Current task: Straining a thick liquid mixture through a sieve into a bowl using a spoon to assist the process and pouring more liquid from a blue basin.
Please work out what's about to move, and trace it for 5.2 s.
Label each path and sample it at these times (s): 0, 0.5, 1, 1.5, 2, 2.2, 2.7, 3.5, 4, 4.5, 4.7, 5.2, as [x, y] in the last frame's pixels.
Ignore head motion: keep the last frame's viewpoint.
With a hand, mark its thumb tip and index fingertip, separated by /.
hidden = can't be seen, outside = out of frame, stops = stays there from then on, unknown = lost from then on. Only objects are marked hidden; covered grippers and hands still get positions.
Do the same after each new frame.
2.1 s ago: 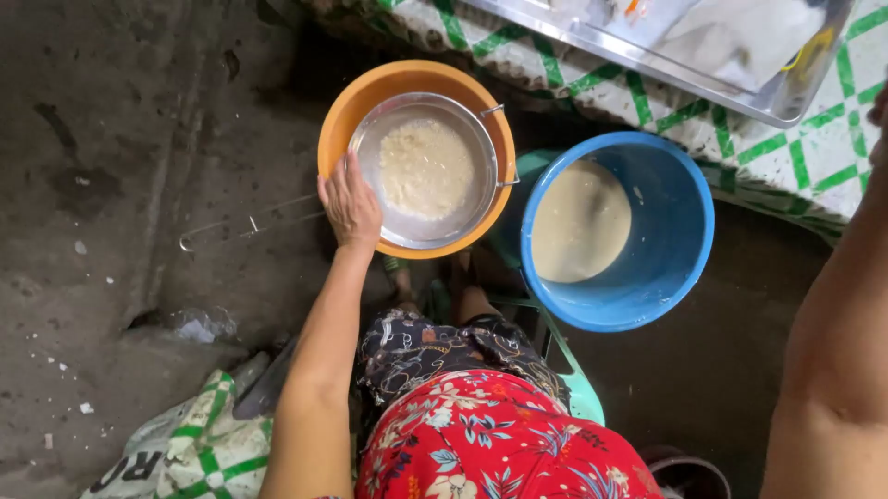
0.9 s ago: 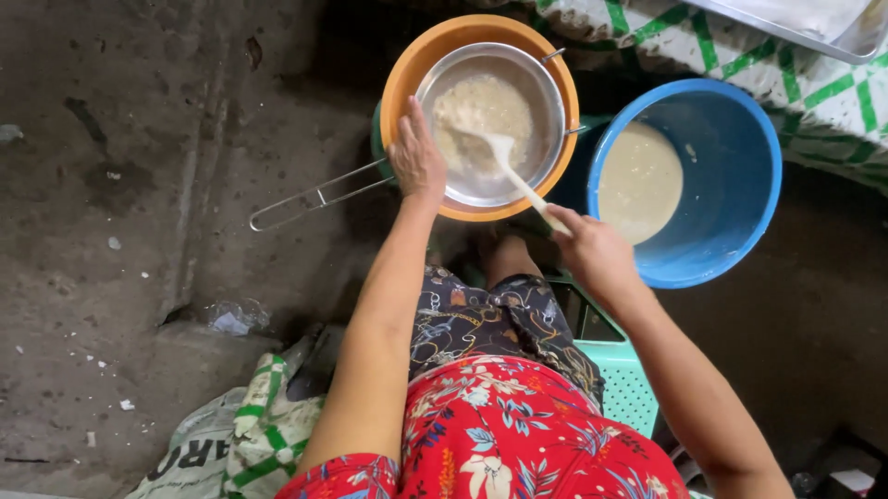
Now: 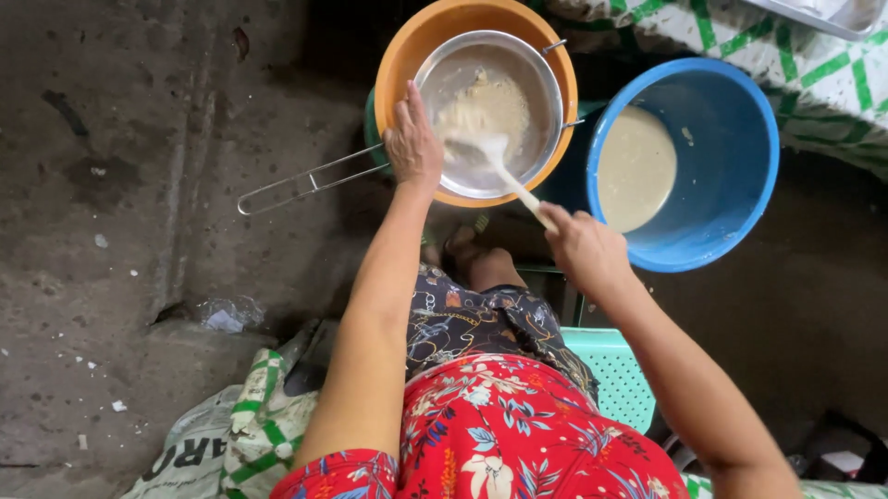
white slotted plastic spatula: [513, 183] [510, 176] [520, 163] [538, 185] [546, 158] [516, 185] [530, 175] [504, 213] [508, 170] [507, 175] [537, 169] [497, 212]
right hand: [553, 233]/[550, 211] [549, 230]/[543, 205] [562, 218]/[553, 195] [590, 245]/[577, 221] [573, 221]/[569, 195] [557, 243]/[551, 215] [570, 238]/[565, 215] [554, 267]/[546, 239] [542, 232]/[541, 204] [546, 235]/[538, 210] [572, 234]/[563, 206] [542, 272]/[534, 245]

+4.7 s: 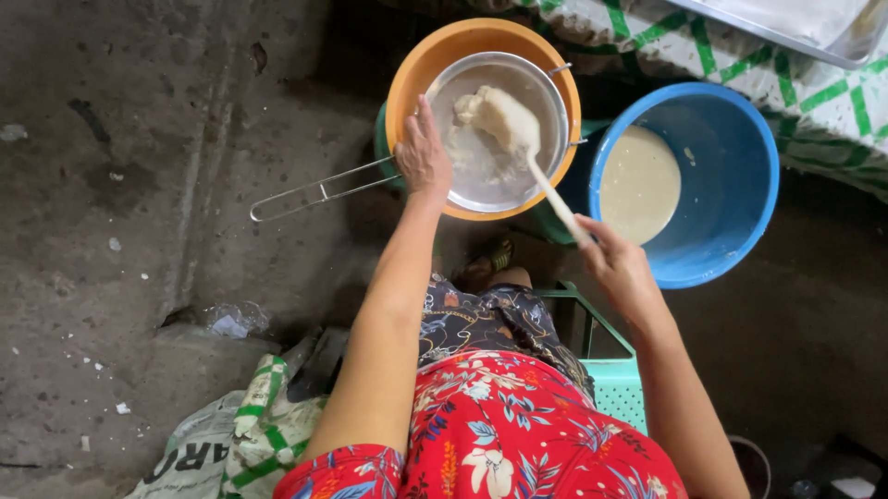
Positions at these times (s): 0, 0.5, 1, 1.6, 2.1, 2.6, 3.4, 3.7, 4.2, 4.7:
white slotted plastic spatula: [542, 180] [503, 222] [510, 178] [545, 180] [551, 179] [507, 220] [531, 175] [530, 201] [547, 176] [556, 188]
right hand: [576, 243]/[567, 217] [545, 281]/[538, 254] [542, 244]/[540, 218] [591, 232]/[582, 211] [596, 237]/[584, 218] [550, 276]/[544, 252] [562, 241]/[556, 216] [580, 258]/[566, 232] [596, 233]/[586, 209] [618, 238]/[603, 214]

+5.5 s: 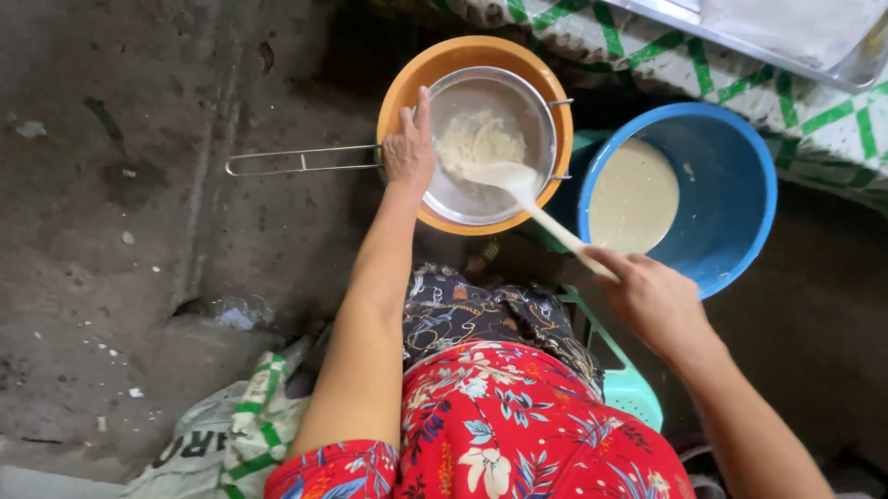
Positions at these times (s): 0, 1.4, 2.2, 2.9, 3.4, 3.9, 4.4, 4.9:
white slotted plastic spatula: [538, 213] [502, 189] [517, 204] [518, 202] [510, 226] [517, 202] [477, 202] [515, 204]
right hand: [589, 281]/[580, 254] [523, 261]/[522, 234] [544, 269]/[539, 247] [555, 266]/[548, 241] [552, 287]/[540, 258] [553, 262]/[550, 236] [518, 265]/[508, 239] [553, 263]/[547, 243]

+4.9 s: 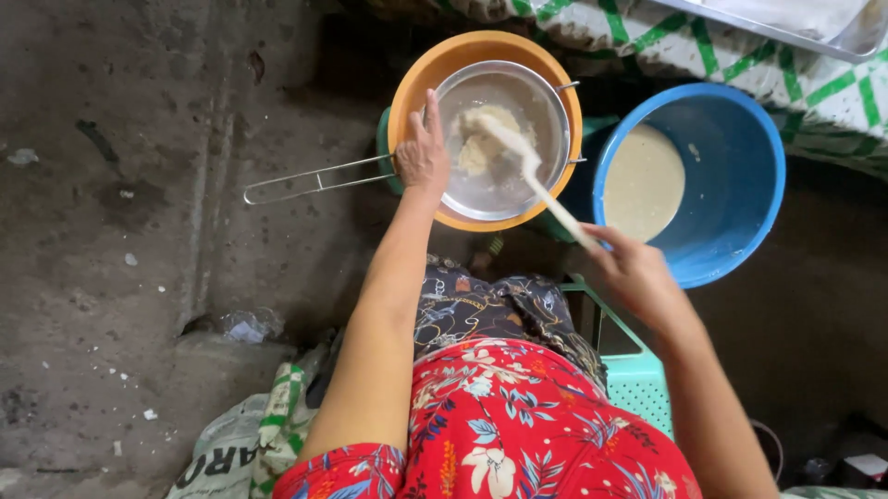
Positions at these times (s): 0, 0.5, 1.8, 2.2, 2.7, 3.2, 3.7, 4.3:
white slotted plastic spatula: [541, 191] [542, 219] [547, 189] [518, 215] [515, 180] [527, 185] [506, 206] [552, 193]
right hand: [585, 246]/[575, 227] [587, 281]/[580, 253] [581, 250]/[573, 230] [556, 272]/[547, 245] [549, 242]/[545, 218] [566, 239]/[558, 223] [545, 262]/[536, 236] [580, 257]/[572, 235]

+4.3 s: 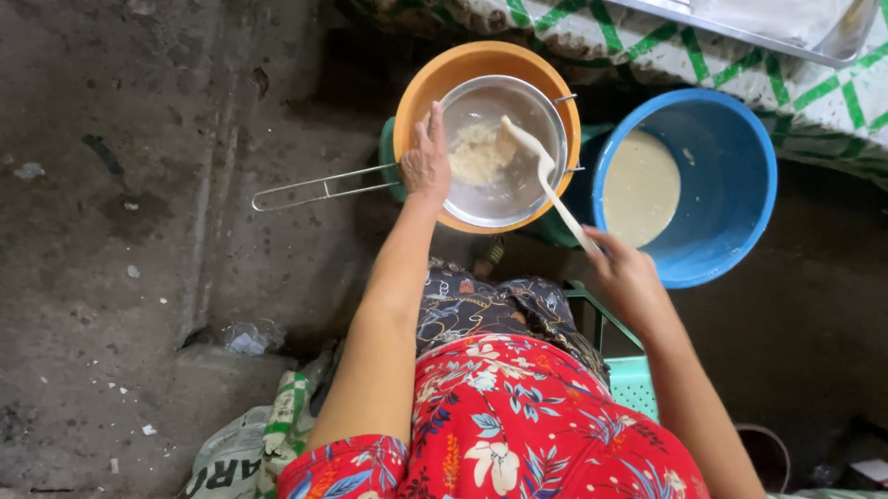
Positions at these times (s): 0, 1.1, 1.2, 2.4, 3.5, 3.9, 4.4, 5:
white slotted plastic spatula: [552, 195] [526, 216] [534, 222] [553, 220] [521, 206] [526, 208] [448, 210] [434, 208]
left hand: [429, 146]/[436, 103] [429, 146]/[436, 102] [429, 145]/[436, 101] [432, 146]/[438, 103] [429, 146]/[434, 101] [428, 137]/[433, 101] [436, 135]/[430, 109] [413, 156]/[404, 114]
right hand: [582, 257]/[573, 236] [571, 275]/[562, 250] [583, 278]/[572, 253] [599, 275]/[590, 256] [552, 267]/[550, 243] [564, 267]/[562, 239] [422, 244]/[434, 219] [488, 239]/[487, 220]

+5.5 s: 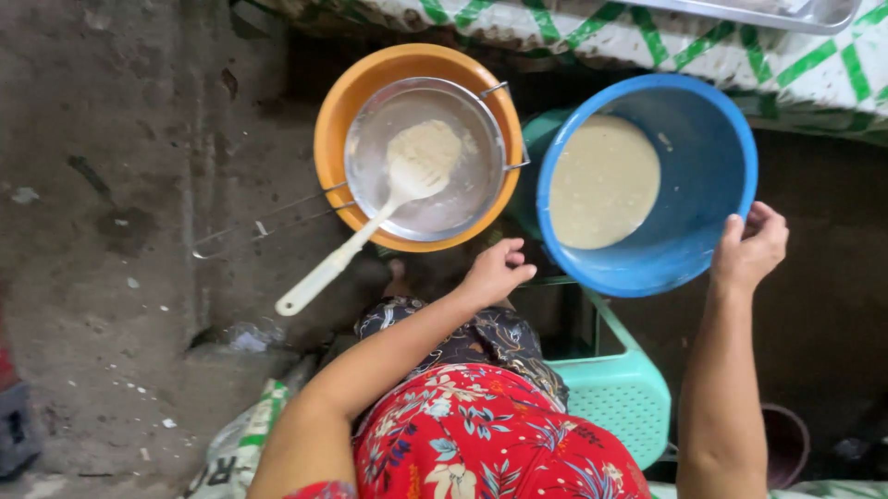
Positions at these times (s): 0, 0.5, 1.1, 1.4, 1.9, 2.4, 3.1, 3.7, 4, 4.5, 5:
blue plastic basin: [647, 184] [642, 184] [682, 224] [674, 222] [637, 211] [615, 210] [606, 203] [609, 202] [606, 202] [611, 201] [619, 212]
left hand: [531, 270]/[520, 241] [553, 232]/[538, 224] [534, 248]/[520, 243] [513, 263]/[485, 217] [494, 259]/[462, 213] [488, 261]/[464, 228] [481, 254]/[462, 219] [485, 255]/[463, 216] [484, 255]/[465, 218] [484, 254]/[466, 213] [482, 257]/[451, 218]
right hand: [735, 219]/[752, 204] [724, 190]/[737, 196] [815, 245]/[824, 255] [834, 251]/[854, 265] [781, 246]/[800, 250] [740, 236]/[756, 240] [723, 228]/[742, 228] [716, 233]/[736, 224] [710, 236]/[729, 223] [726, 232]/[745, 225] [747, 235]/[767, 245]

